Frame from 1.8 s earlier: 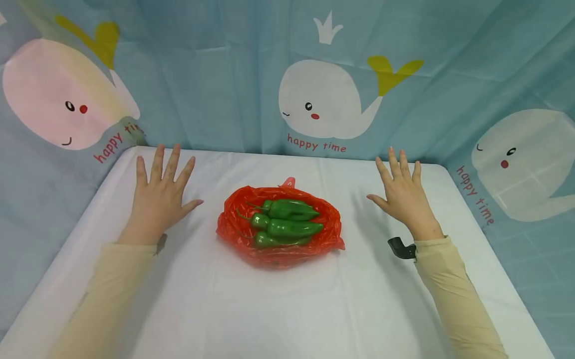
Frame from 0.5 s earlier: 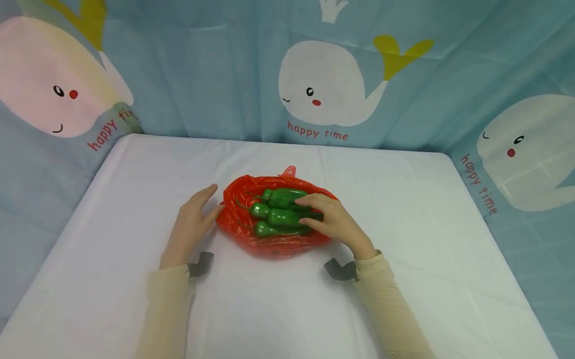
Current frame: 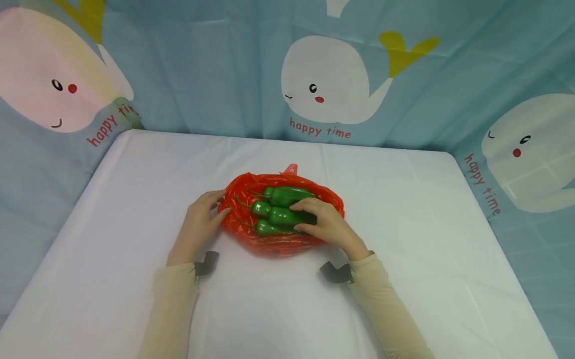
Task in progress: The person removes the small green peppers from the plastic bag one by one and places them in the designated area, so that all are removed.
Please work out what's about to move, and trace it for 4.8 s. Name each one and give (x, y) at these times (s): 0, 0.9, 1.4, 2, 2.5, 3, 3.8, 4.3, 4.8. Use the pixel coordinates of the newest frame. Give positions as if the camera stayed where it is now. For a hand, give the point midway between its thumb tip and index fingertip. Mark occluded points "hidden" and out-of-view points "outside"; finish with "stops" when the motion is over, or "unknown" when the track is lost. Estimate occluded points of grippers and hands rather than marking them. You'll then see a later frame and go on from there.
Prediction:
small green pepper: (293, 218) (294, 216) (295, 208) (299, 200) (307, 194) (325, 183) (355, 177) (366, 181) (369, 184)
right hand: (287, 221) (287, 218) (290, 213) (298, 205) (307, 199) (324, 187) (352, 179) (363, 181) (365, 186)

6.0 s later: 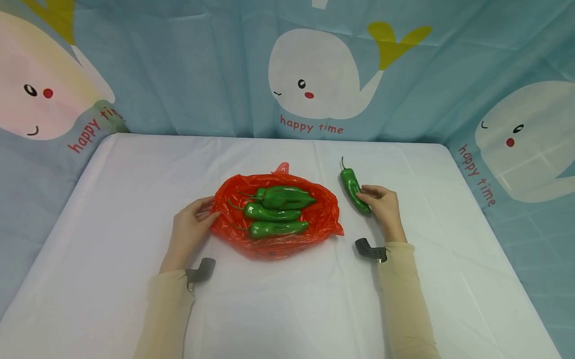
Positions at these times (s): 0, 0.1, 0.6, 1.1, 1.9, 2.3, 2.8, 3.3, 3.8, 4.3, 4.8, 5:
right hand: (356, 191) (354, 191) (352, 189) (357, 184) (317, 185) (297, 185) (289, 192) (287, 194) (285, 198) (284, 199) (282, 203) (282, 204)

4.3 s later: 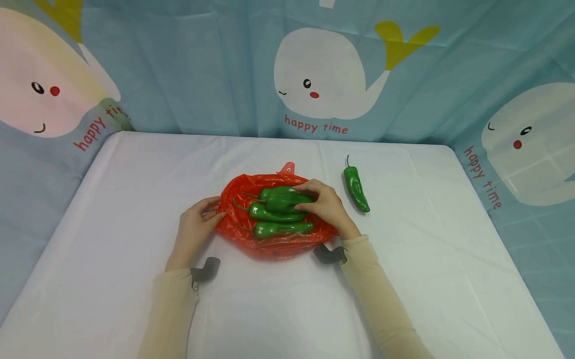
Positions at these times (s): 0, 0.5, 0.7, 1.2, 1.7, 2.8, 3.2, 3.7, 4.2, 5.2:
small green pepper: (290, 201) (288, 202) (287, 201) (291, 196) (297, 191) (328, 174) (337, 169) (349, 168) (366, 170) (377, 183)
right hand: (288, 199) (286, 203) (286, 204) (290, 197) (295, 192) (327, 175) (336, 172) (349, 170) (364, 171) (377, 185)

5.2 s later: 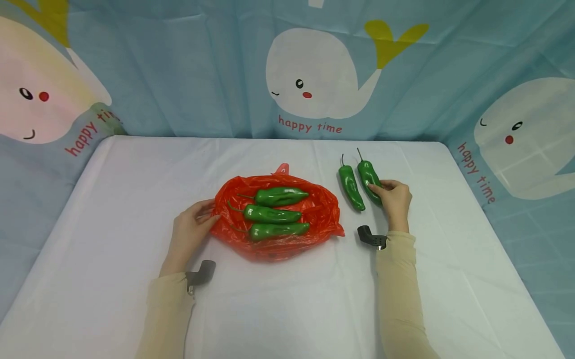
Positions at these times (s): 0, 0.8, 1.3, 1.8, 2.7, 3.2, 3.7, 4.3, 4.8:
right hand: (372, 184) (370, 183) (369, 183) (371, 180) (334, 178) (298, 202) (274, 227) (274, 231) (274, 234)

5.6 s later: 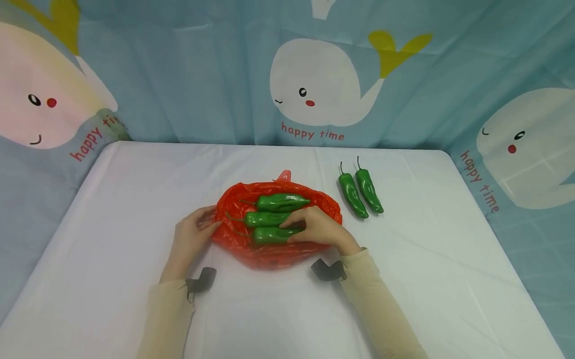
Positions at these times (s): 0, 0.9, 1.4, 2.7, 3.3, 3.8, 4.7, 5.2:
small green pepper: (279, 235) (283, 223) (288, 217) (322, 184) (346, 173) (368, 171) (387, 182) (384, 188)
right hand: (278, 236) (284, 226) (291, 219) (326, 190) (349, 179) (369, 175) (387, 183) (385, 190)

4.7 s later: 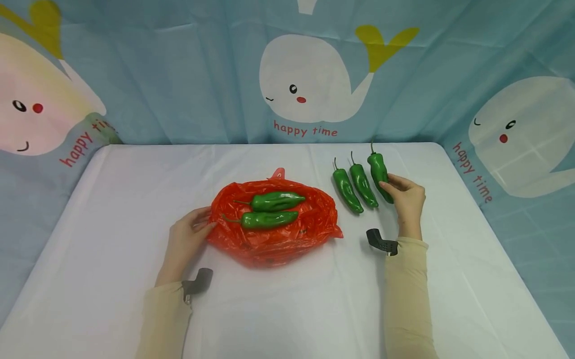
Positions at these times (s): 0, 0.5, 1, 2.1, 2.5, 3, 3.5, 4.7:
small green pepper: (381, 177) (378, 182) (376, 183) (372, 184) (371, 184) (368, 184) stops
right hand: (381, 177) (379, 184) (377, 186) (375, 190) (375, 189) (372, 191) (370, 191) (354, 177)

